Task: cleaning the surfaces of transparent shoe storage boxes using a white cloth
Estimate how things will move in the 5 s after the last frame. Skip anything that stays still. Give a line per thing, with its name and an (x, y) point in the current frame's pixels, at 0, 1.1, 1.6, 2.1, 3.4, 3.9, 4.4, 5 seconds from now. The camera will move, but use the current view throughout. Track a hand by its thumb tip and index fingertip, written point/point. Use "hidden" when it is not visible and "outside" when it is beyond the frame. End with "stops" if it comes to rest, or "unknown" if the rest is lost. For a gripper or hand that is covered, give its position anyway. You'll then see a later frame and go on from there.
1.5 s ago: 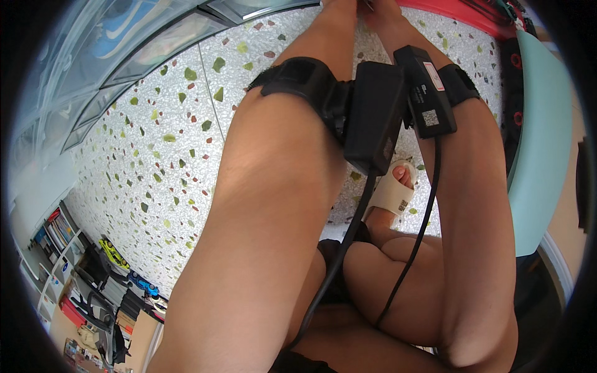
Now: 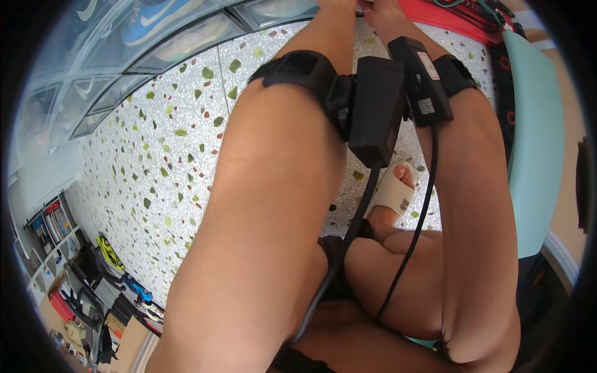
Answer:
white cloth: hidden hidden (335, 10) outside hidden hidden (303, 22) (283, 27)
left hand: outside (323, 2)/(317, 6) outside outside (276, 4)/(286, 3) (289, 5)/(302, 1) (268, 9)/(281, 5) (264, 19)/(282, 17)
right hand: outside outside (333, 15)/(326, 9) outside (302, 21)/(303, 21) (332, 15)/(324, 11) (301, 17)/(292, 18) (289, 21)/(280, 22)

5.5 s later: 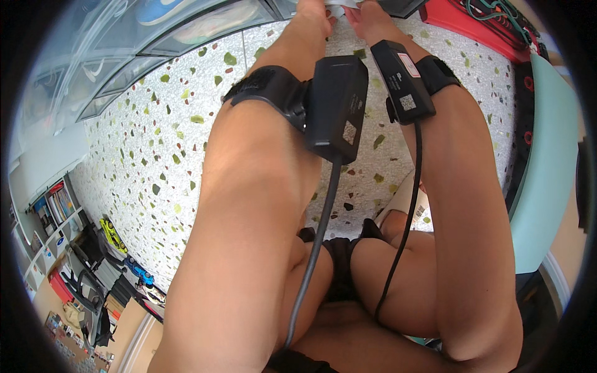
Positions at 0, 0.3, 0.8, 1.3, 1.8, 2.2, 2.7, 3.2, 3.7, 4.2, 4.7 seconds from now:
white cloth: (340, 7) (377, 8) (388, 12) outside outside outside outside outside outside (330, 9) (348, 17)
left hand: outside (362, 1)/(371, 2) outside outside outside outside outside outside outside (314, 1)/(316, 3) (324, 6)/(318, 13)
right hand: (347, 11)/(353, 10) (388, 9)/(389, 12) (408, 5)/(402, 7) outside outside outside outside outside outside outside (359, 5)/(370, 8)

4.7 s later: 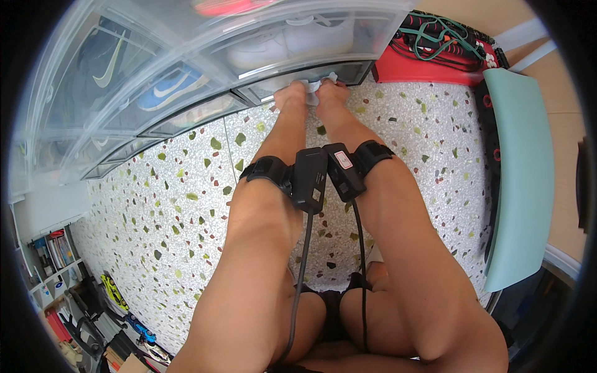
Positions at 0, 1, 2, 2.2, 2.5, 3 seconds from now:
white cloth: (313, 90) (308, 91) (246, 74) (252, 67) (291, 57) (374, 45)
left hand: (291, 83)/(288, 89) (287, 83)/(291, 85) (226, 79)/(234, 74) (227, 70)/(237, 65) (262, 55)/(268, 54) (353, 31)/(359, 33)
right hand: (322, 76)/(332, 76) (323, 79)/(320, 81) (259, 70)/(254, 69) (270, 58)/(266, 59) (313, 44)/(312, 45) (398, 35)/(395, 33)

